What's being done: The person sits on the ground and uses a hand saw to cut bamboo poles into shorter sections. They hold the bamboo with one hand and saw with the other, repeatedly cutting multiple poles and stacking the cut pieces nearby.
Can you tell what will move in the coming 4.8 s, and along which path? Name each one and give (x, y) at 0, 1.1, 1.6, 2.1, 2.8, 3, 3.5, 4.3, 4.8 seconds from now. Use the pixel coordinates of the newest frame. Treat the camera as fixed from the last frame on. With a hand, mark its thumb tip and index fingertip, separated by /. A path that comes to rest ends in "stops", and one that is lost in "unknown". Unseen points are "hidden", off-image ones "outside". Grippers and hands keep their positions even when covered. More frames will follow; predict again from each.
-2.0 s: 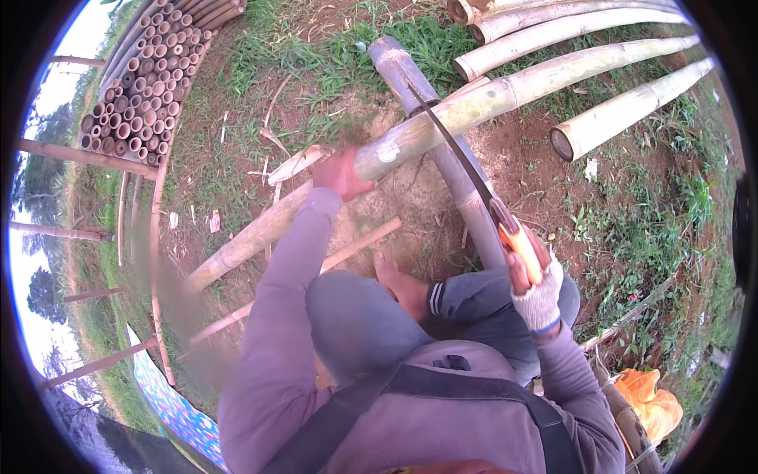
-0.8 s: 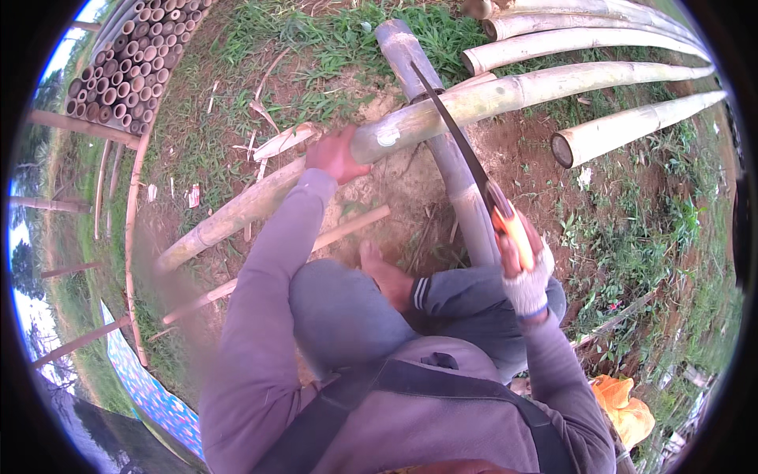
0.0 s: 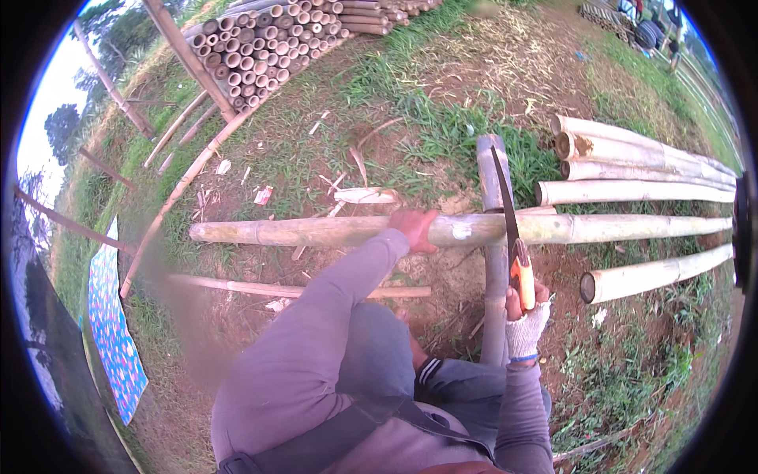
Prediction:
hand saw with orange handle: (513, 231) (517, 315) (517, 311) (515, 304) (513, 256) (515, 249) (513, 250) (515, 318) (496, 321)
long bamboo pole with white patch: (497, 229) (498, 229) (498, 229) (496, 228) (497, 229) (501, 228) (499, 227) (500, 230) (482, 230)
left hand: (434, 253)/(433, 218) (426, 253)/(427, 217) (426, 252)/(427, 219) (426, 251)/(424, 221) (430, 252)/(432, 218) (427, 251)/(429, 217) (426, 250)/(429, 217) (425, 252)/(430, 214) (410, 252)/(411, 219)
right hand: (514, 289)/(527, 282) (511, 362)/(516, 360) (513, 363)/(520, 358) (512, 355)/(517, 350) (513, 316)/(517, 312) (515, 308)/(517, 307) (513, 305)/(518, 304) (504, 382)/(515, 375) (491, 388)/(514, 368)

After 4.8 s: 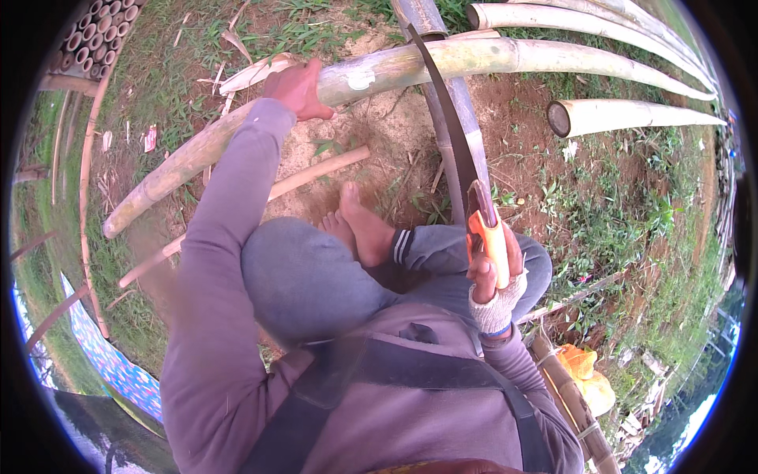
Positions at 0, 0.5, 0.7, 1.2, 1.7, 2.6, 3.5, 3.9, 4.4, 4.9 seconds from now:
hand saw with orange handle: (467, 172) (448, 91) (468, 151) (468, 160) (471, 164) (459, 139) (444, 80) (436, 47) (437, 52) (454, 116)
left hand: (328, 112)/(317, 73) (332, 111)/(322, 75) (334, 112)/(324, 75) (335, 110)/(324, 72) (333, 111)/(322, 75) (328, 108)/(318, 71) (334, 111)/(322, 75) (339, 106)/(328, 71) (340, 104)/(330, 67) (338, 99)/(326, 63)
right hand: (486, 260)/(504, 227) (478, 159)/(486, 137) (492, 217)/(496, 188) (486, 219)/(495, 191) (488, 227)/(493, 200) (482, 207)/(494, 174) (495, 138)/(491, 132) (463, 93)/(473, 80) (463, 96)/(477, 89) (483, 179)/(491, 182)

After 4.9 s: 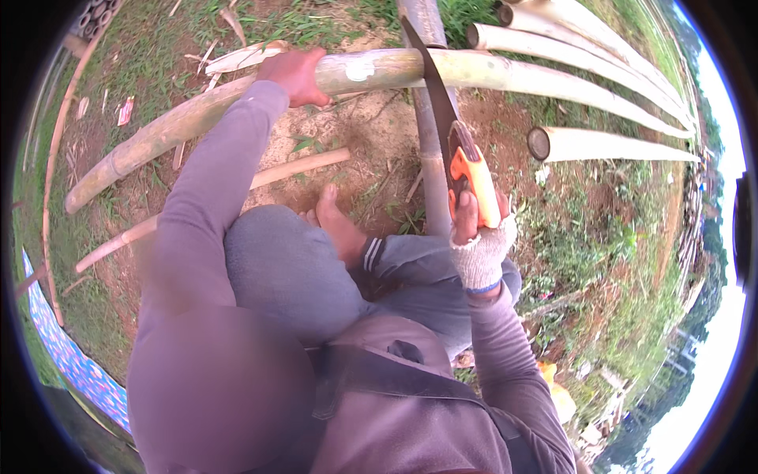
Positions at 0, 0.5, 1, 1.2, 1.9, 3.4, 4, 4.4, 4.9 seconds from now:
hand saw with orange handle: (447, 118) (434, 40) (438, 66) (446, 100) (462, 141) (447, 100) (432, 48) (442, 98) (445, 103)
left hand: (325, 89)/(318, 52) (328, 101)/(320, 65) (325, 102)/(317, 64) (318, 103)/(313, 63) (319, 101)/(317, 60) (326, 100)/(317, 63) stops
right hand: (469, 183)/(476, 187) (455, 77)/(462, 78) (485, 122)/(477, 116) (490, 166)/(484, 153) (508, 200)/(494, 182) (491, 153)/(481, 140) (467, 82)/(456, 85) (477, 158)/(475, 151) (468, 180)/(473, 174)

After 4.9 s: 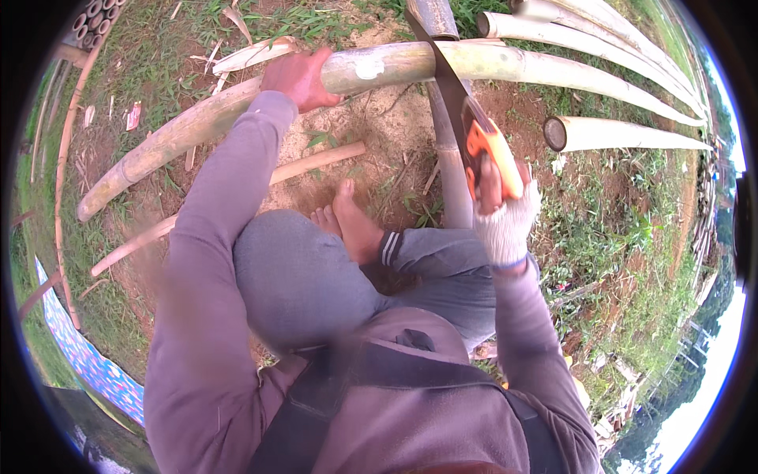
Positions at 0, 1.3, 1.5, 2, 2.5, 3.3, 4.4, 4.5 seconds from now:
hand saw with orange handle: (456, 100) (459, 189) (444, 85) (460, 132) (449, 112) (441, 89) (462, 156) (455, 128)
long bamboo pole with white patch: (423, 60) (395, 63) (399, 62) (403, 55) (405, 56) (403, 59) (408, 64) (410, 63)
left hand: (332, 97)/(323, 55) (311, 109)/(304, 67) (313, 106)/(306, 63) (315, 100)/(307, 55) (316, 106)/(310, 64) (314, 104)/(308, 57) (314, 108)/(308, 61) (318, 103)/(309, 58)
right hand: (483, 178)/(487, 171) (467, 268)/(478, 260) (447, 174)/(456, 156) (466, 206)/(469, 203) (462, 173)/(469, 168) (450, 145)/(457, 139) (474, 225)/(480, 223) (470, 185)/(471, 183)

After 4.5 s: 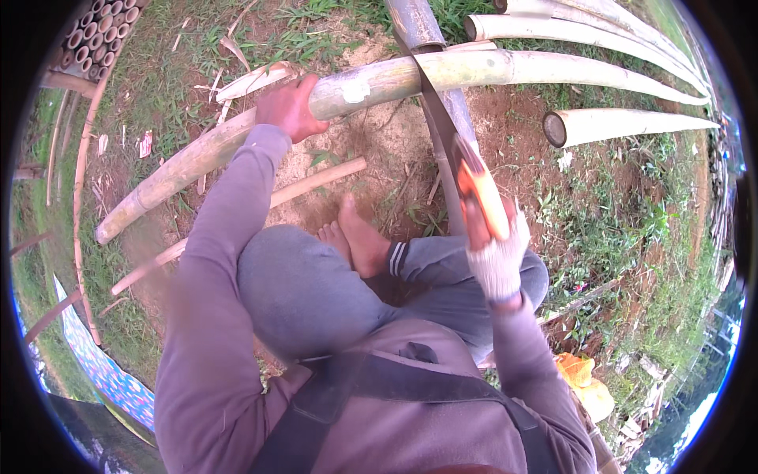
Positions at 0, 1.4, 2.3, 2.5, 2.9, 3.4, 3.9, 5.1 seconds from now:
hand saw with orange handle: (451, 136) (439, 86) (442, 103) (455, 161) (433, 87) (435, 98) (434, 102) (462, 174)
long bamboo pole with white patch: (409, 76) (425, 94) (424, 94) (415, 93) (419, 95) (421, 98) stops
left hand: (324, 120)/(312, 77) (337, 144)/(329, 98) (336, 142)/(326, 99) (327, 145)/(318, 101) (332, 144)/(323, 99) (331, 149)/(323, 102) (333, 156)/(321, 110) (325, 158)/(316, 117)
right hand: (469, 192)/(471, 190) (465, 154)/(469, 151) (462, 162)/(465, 155) (471, 227)/(475, 223) (449, 146)/(452, 141) (458, 177)/(459, 165) (449, 168)/(459, 155) (489, 243)/(499, 210)

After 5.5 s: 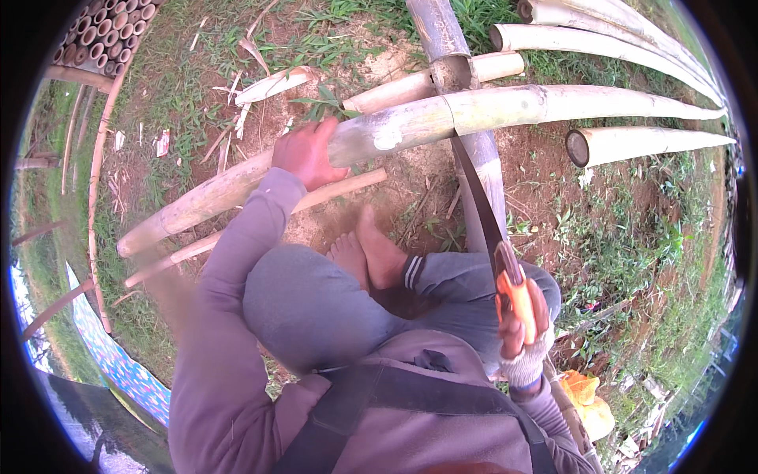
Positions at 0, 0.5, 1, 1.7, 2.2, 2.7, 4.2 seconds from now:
hand saw with orange handle: (493, 232) (487, 224) (485, 219) (480, 184) (476, 167) (469, 139) (458, 120)
long bamboo pole with white patch: (439, 117) (436, 116) (436, 116) (442, 126) (442, 127) (448, 126) (433, 100)
left hand: (342, 173)/(334, 123) (340, 171)/(332, 122) (340, 171)/(331, 123) (345, 179)/(338, 132) (346, 181)/(339, 134) (350, 173)/(345, 127) (343, 151)/(334, 106)
right hand: (510, 314)/(531, 274) (506, 309)/(528, 271) (504, 298)/(520, 263) (491, 246)/(506, 215) (481, 224)/(491, 223) (480, 212)/(486, 195) (464, 178)/(471, 178)

